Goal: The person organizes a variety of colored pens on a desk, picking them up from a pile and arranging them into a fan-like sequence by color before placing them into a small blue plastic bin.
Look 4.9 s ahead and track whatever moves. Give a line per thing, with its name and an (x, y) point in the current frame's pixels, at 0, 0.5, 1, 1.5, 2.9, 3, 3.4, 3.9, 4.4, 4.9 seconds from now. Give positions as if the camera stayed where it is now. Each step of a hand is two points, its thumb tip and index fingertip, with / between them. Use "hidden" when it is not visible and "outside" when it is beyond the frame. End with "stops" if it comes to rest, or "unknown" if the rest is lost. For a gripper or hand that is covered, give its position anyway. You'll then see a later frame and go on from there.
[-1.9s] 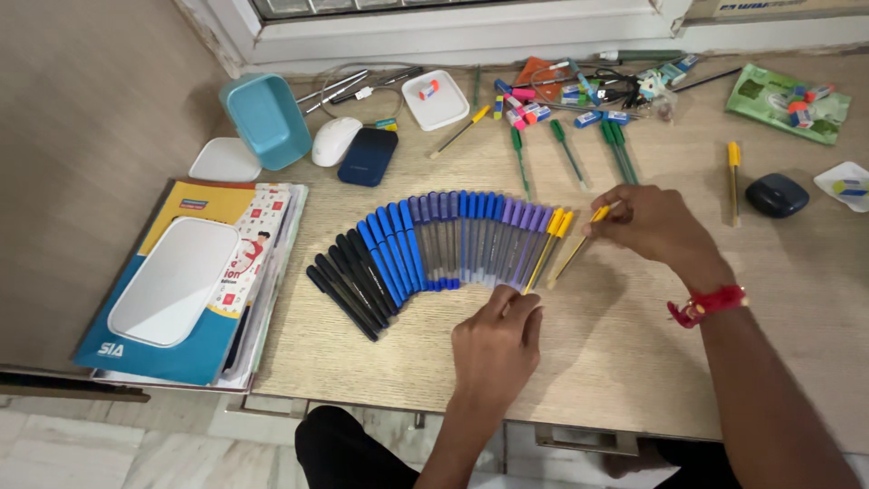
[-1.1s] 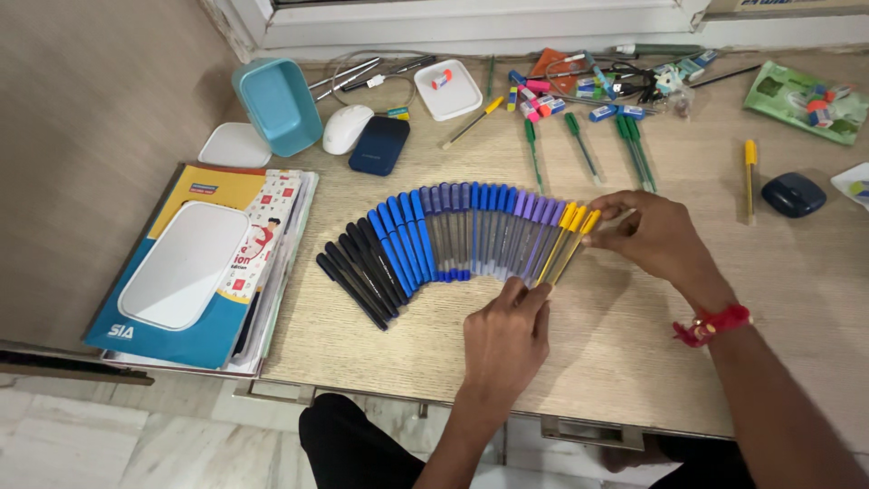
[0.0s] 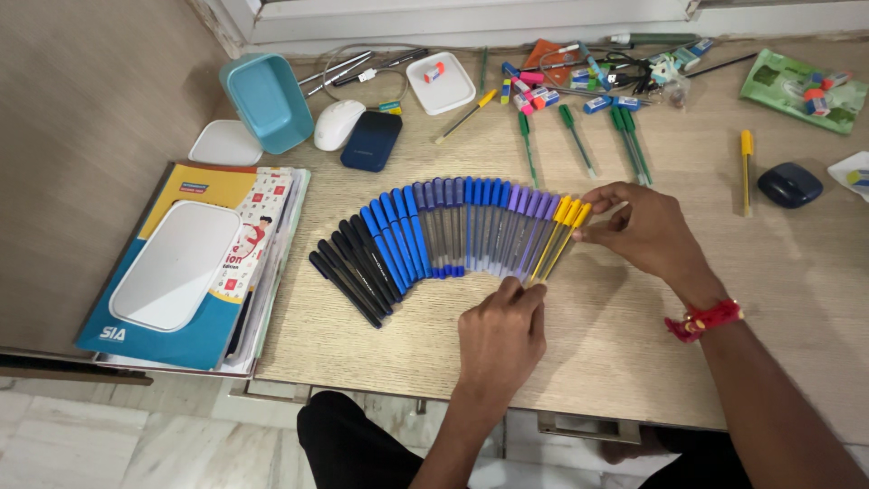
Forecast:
yellow-capped pen: (747, 171) (747, 171) (747, 171) (746, 179) (577, 239) (577, 240) (587, 234) (598, 238) (585, 240) (601, 245)
left hand: (538, 300)/(540, 291) (539, 299)/(539, 289) (540, 298)/(539, 291) (537, 297)/(536, 293) (542, 291)/(535, 273) (542, 292)/(535, 274) (539, 294)/(541, 271) (543, 302)/(550, 288) (538, 303)/(546, 292) (542, 304)/(546, 294)
right hand: (576, 240)/(589, 205) (672, 189)/(702, 155) (720, 200)/(743, 197) (721, 202)/(743, 198) (557, 256)/(548, 239) (574, 233)/(567, 211) (611, 200)/(613, 187) (625, 197)/(626, 191) (608, 218)/(613, 203) (608, 222)/(611, 204)

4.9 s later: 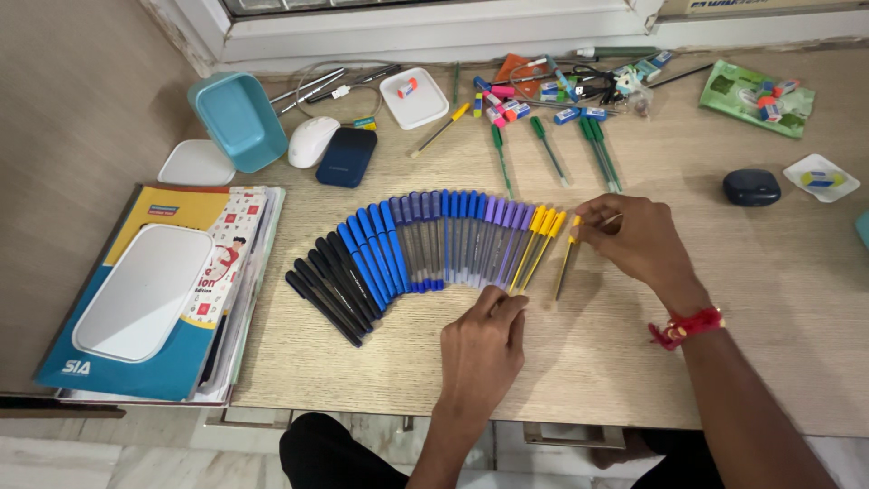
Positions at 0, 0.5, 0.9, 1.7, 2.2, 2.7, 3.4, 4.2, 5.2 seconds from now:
yellow-capped pen: (568, 255) (581, 277) (571, 262) (564, 258) (555, 256) (548, 258) stops
left hand: (519, 314)/(522, 304) (520, 315)/(523, 306) (525, 316)/(528, 305) (537, 329)/(539, 312) (528, 322)/(527, 307) (518, 315)/(516, 309) (527, 325)/(526, 312) (525, 314)/(523, 309) (512, 294)/(508, 298)
right hand: (579, 230)/(581, 213) (583, 229)/(590, 219) (584, 222)/(587, 212) (583, 226)/(586, 213) (570, 227)/(575, 212) (566, 232)/(571, 219) (568, 227)/(575, 215) (531, 187)/(535, 176) (430, 131)/(415, 128)

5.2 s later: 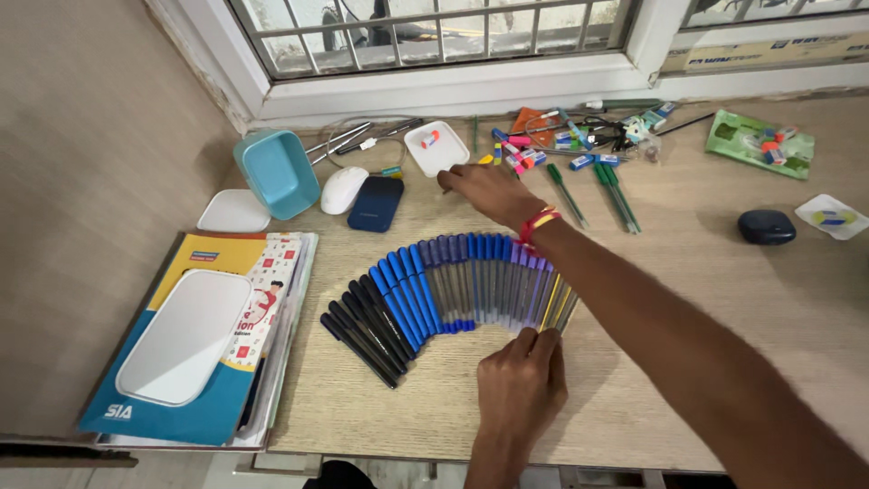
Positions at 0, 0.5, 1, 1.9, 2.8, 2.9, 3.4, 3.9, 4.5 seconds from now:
yellow-capped pen: (468, 171) (528, 229) (628, 315) (609, 324) (600, 305) stops
left hand: (554, 344)/(551, 348) (537, 331)/(523, 317) (584, 360)/(579, 357) (577, 375)/(587, 358) (581, 370)/(580, 356) stops
right hand: (463, 187)/(448, 184) (539, 268)/(508, 254) (622, 359)/(605, 339) (634, 303)/(630, 290) (620, 298)/(621, 287) stops

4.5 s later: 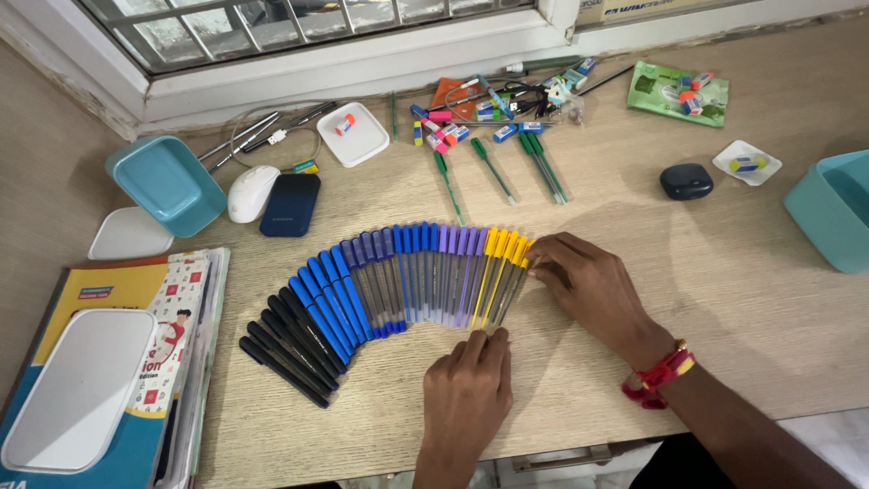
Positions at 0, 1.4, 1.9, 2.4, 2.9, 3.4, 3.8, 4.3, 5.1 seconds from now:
green-capped pen: (550, 167) (550, 167) (537, 158) (554, 162) (531, 277) (545, 295) (541, 293) (537, 307) (532, 305)
left hand: (503, 349)/(500, 337) (499, 345)/(496, 339) (496, 344)/(491, 348) (492, 333)/(491, 327) (528, 363)/(514, 338) (497, 351)/(496, 332) (502, 349)/(496, 338) (512, 360)/(497, 363) (503, 356)/(495, 355)
right hand: (534, 274)/(536, 259) (557, 221)/(552, 205) (550, 163)/(551, 159) (555, 182)/(557, 173) (523, 309)/(528, 283) (559, 284)/(553, 272) (570, 263)/(567, 235) (560, 277)/(564, 261) (553, 277)/(553, 252)

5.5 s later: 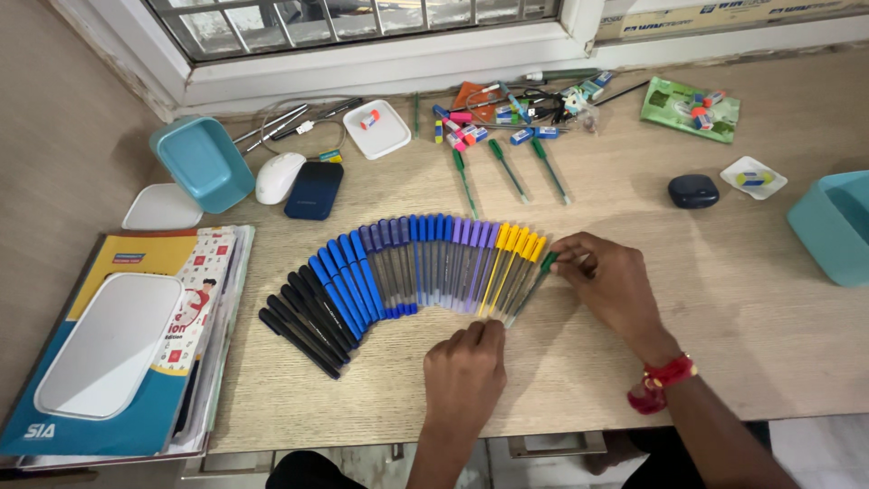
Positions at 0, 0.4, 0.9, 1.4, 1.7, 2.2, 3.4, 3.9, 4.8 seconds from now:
green-capped pen: (508, 170) (508, 170) (508, 170) (508, 170) (508, 170) (508, 170) (508, 170) (508, 170) (572, 255)
left hand: (496, 336)/(493, 343) (491, 336)/(492, 341) (486, 331)/(483, 332) (472, 325)/(468, 327) (475, 323)/(466, 321) (480, 323)/(466, 318) (471, 325)/(461, 323) (492, 299)/(482, 297) (558, 302)/(554, 290)
right hand: (555, 268)/(555, 249) (550, 272)/(550, 252) (548, 276)/(545, 255) (544, 277)/(545, 259) (544, 277)/(547, 258) (544, 279)/(546, 259) (546, 276)/(547, 257) (520, 179)/(525, 170) (574, 264)/(579, 248)

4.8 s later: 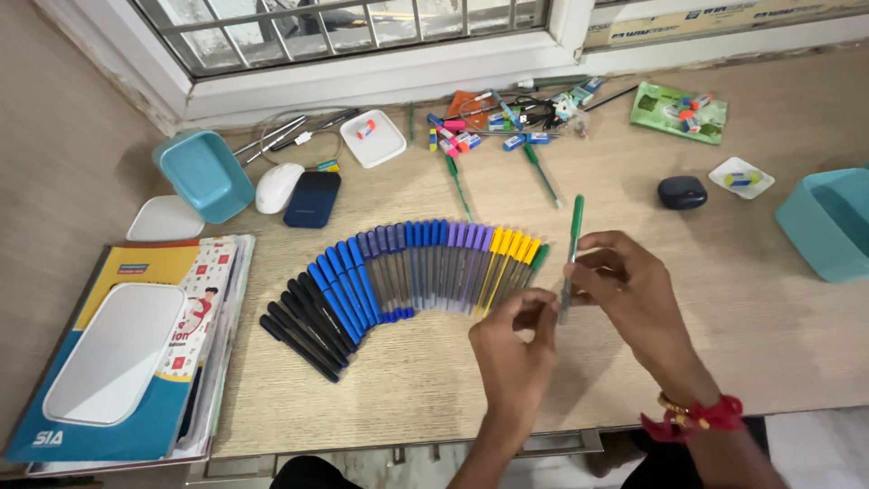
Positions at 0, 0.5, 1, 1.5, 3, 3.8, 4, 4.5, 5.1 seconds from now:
green-capped pen: (570, 258) (568, 288) (546, 294) (537, 284) stops
green-capped pen: (543, 175) (543, 175) (543, 175) (543, 175) (557, 271) (564, 313) (558, 305) (546, 291) (540, 290)
left hand: (556, 304)/(552, 293) (543, 334)/(543, 329) (525, 335)/(523, 330) (519, 324)/(518, 326) (551, 338)/(539, 325) (537, 347)/(535, 345) (538, 346)/(535, 347) (531, 338)/(526, 339) (530, 334)/(526, 338)
right hand: (572, 267)/(577, 251) (573, 294)/(592, 237) (565, 282)/(565, 259) (555, 270)/(554, 247) (554, 310)/(556, 303) (583, 294)/(584, 268) (575, 290)/(576, 264) (564, 278)/(569, 254) (556, 259)/(563, 237)

